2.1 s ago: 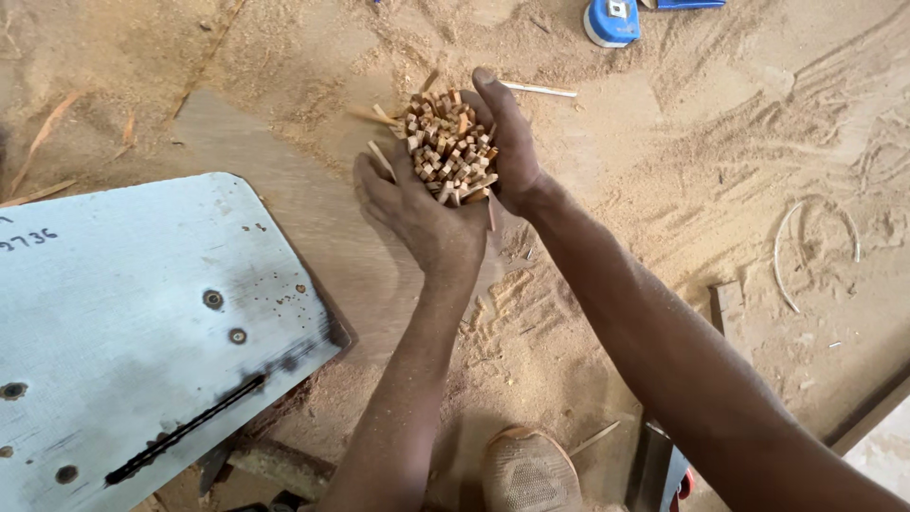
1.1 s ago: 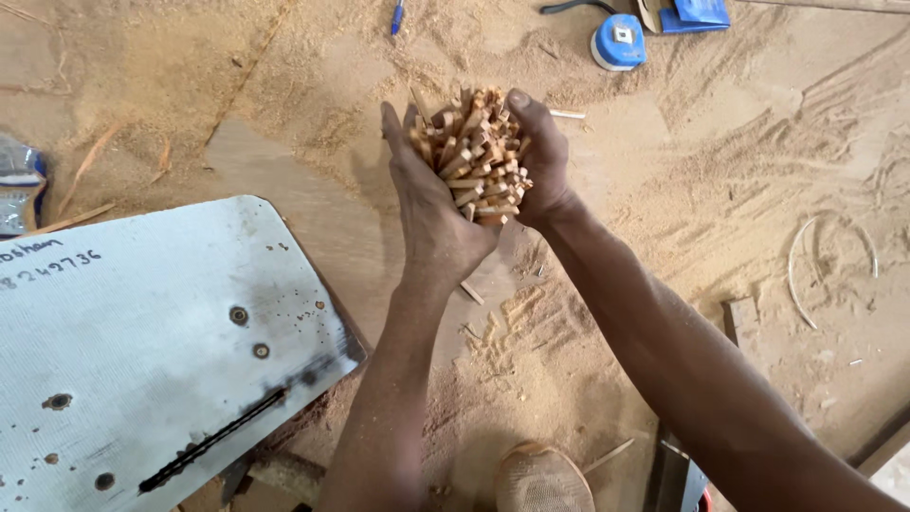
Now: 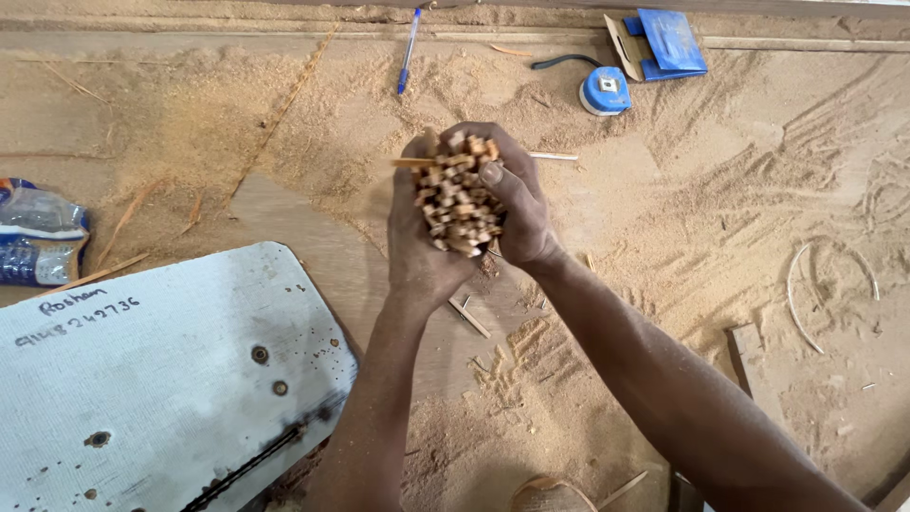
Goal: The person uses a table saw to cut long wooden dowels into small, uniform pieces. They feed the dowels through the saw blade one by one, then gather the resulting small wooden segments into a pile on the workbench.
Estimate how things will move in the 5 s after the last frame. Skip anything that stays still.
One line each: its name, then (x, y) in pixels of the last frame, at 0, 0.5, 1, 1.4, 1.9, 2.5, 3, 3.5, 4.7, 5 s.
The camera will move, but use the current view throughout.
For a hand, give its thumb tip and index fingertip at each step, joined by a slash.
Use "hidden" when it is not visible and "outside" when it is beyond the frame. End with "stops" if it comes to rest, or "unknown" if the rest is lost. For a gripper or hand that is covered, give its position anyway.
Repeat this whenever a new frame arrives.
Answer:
bundle of wooden sticks: (461, 195) (447, 199) (460, 203) (469, 197) (466, 194) (483, 206) (462, 201) (442, 202) (406, 196) (409, 199)
left hand: (498, 229)/(424, 141) (488, 223)/(420, 155) (503, 226)/(445, 155) (503, 234)/(449, 148) (498, 225)/(447, 154) (495, 277)/(437, 163) (489, 242)/(433, 174) (477, 224)/(413, 173) (449, 225)/(359, 171) (447, 221)/(370, 175)
right hand: (489, 170)/(451, 146) (505, 155)/(446, 153) (493, 163)/(450, 159) (456, 170)/(449, 149) (475, 160)/(468, 136) (540, 139)/(469, 141) (530, 144)/(453, 154) (498, 136)/(433, 163) (420, 232)/(410, 159) (392, 265)/(407, 154)

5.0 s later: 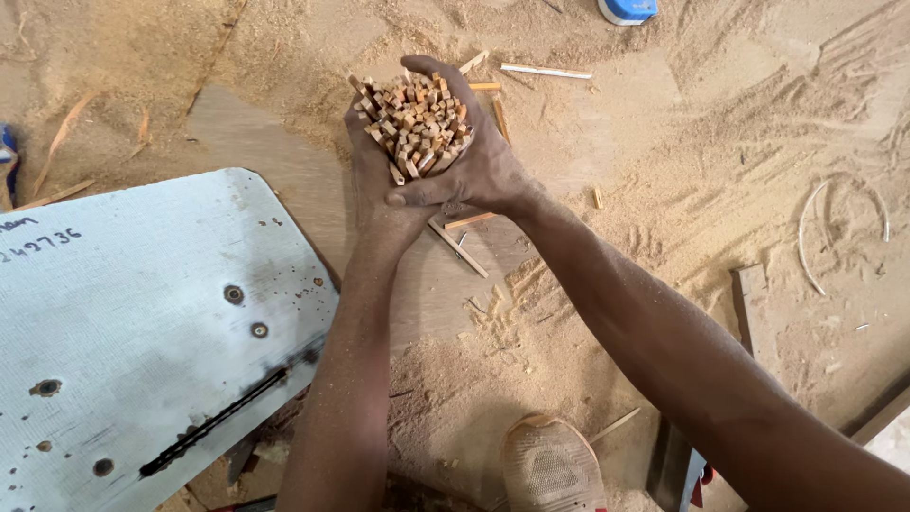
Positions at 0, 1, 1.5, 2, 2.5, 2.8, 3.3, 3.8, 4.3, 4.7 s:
bundle of wooden sticks: (415, 124) (435, 125) (431, 118) (423, 122) (421, 117) (421, 115) (431, 123) (455, 126) (451, 123) (445, 123)
left hand: (458, 153)/(367, 93) (390, 171)/(381, 110) (468, 193)/(395, 93) (478, 161)/(387, 91) (477, 156)/(384, 85) (470, 152)/(392, 75) (491, 170)/(398, 89) (505, 173)/(420, 85) (448, 221)/(411, 79) (477, 192)/(405, 76)
right hand: (395, 203)/(413, 66) (421, 191)/(424, 82) (409, 176)/(471, 76) (407, 184)/(444, 74) (402, 183)/(451, 55) (408, 195)/(449, 77) (407, 205)/(455, 73) (424, 204)/(478, 61) (428, 184)/(484, 66) (418, 186)/(480, 59)

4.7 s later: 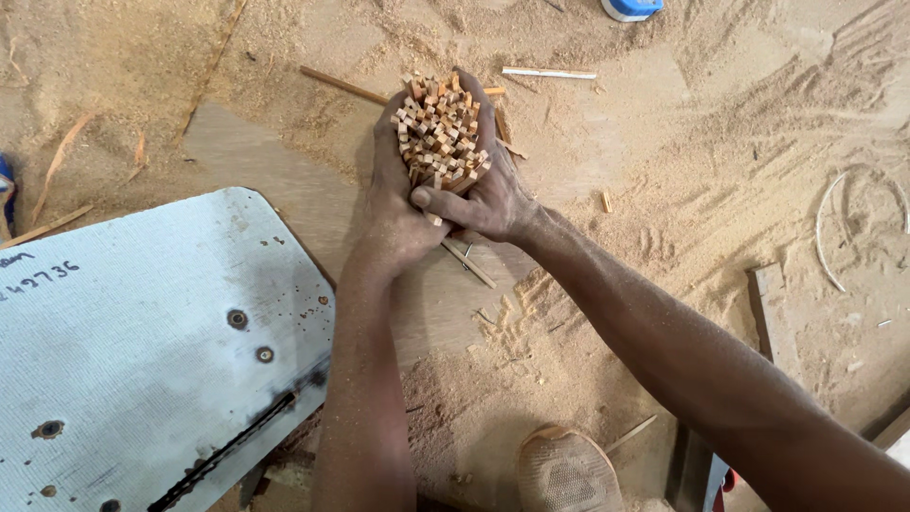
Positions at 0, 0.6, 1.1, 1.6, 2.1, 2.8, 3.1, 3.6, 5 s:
bundle of wooden sticks: (439, 134) (446, 132) (436, 131) (410, 167) (368, 160) (299, 152) (239, 136) (246, 141) (268, 158)
orange wooden stick: (476, 224) (476, 224) (476, 224) (476, 224) (476, 224) (413, 240) (490, 228) (463, 209) (363, 37)
left hand: (475, 199)/(398, 90) (487, 196)/(397, 96) (480, 158)/(406, 100) (448, 165)/(422, 130) (365, 165)/(377, 113) (288, 157)/(297, 96) (223, 147)/(231, 90) (223, 154)/(233, 108) (259, 163)/(259, 98)
right hand: (417, 196)/(470, 70) (416, 193)/(452, 76) (524, 71)/(425, 97) (426, 96)/(398, 95) (454, 34)/(403, 63) (462, 257)/(455, 247) (495, 243)/(495, 216) (473, 219)/(481, 210) (389, 50)/(407, 49)

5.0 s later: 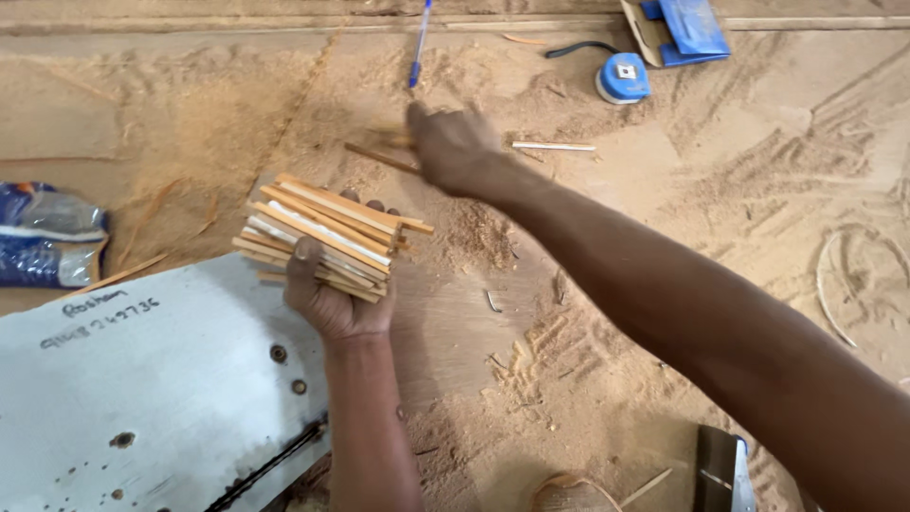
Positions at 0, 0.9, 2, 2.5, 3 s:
bundle of wooden sticks: (321, 238) (341, 240) (339, 238) (340, 235) (439, 231)
orange wooden stick: (398, 138) (534, 156) (578, 171) (558, 142) hidden
left hand: (315, 243)/(316, 191) (330, 241)/(334, 190) (321, 245)/(329, 187) (329, 240)/(337, 184) (441, 232)/(434, 207)
right hand: (417, 142)/(431, 140) (560, 161)/(560, 157) (540, 165)/(543, 165) (527, 132)/(525, 159) (420, 209)/(421, 194)

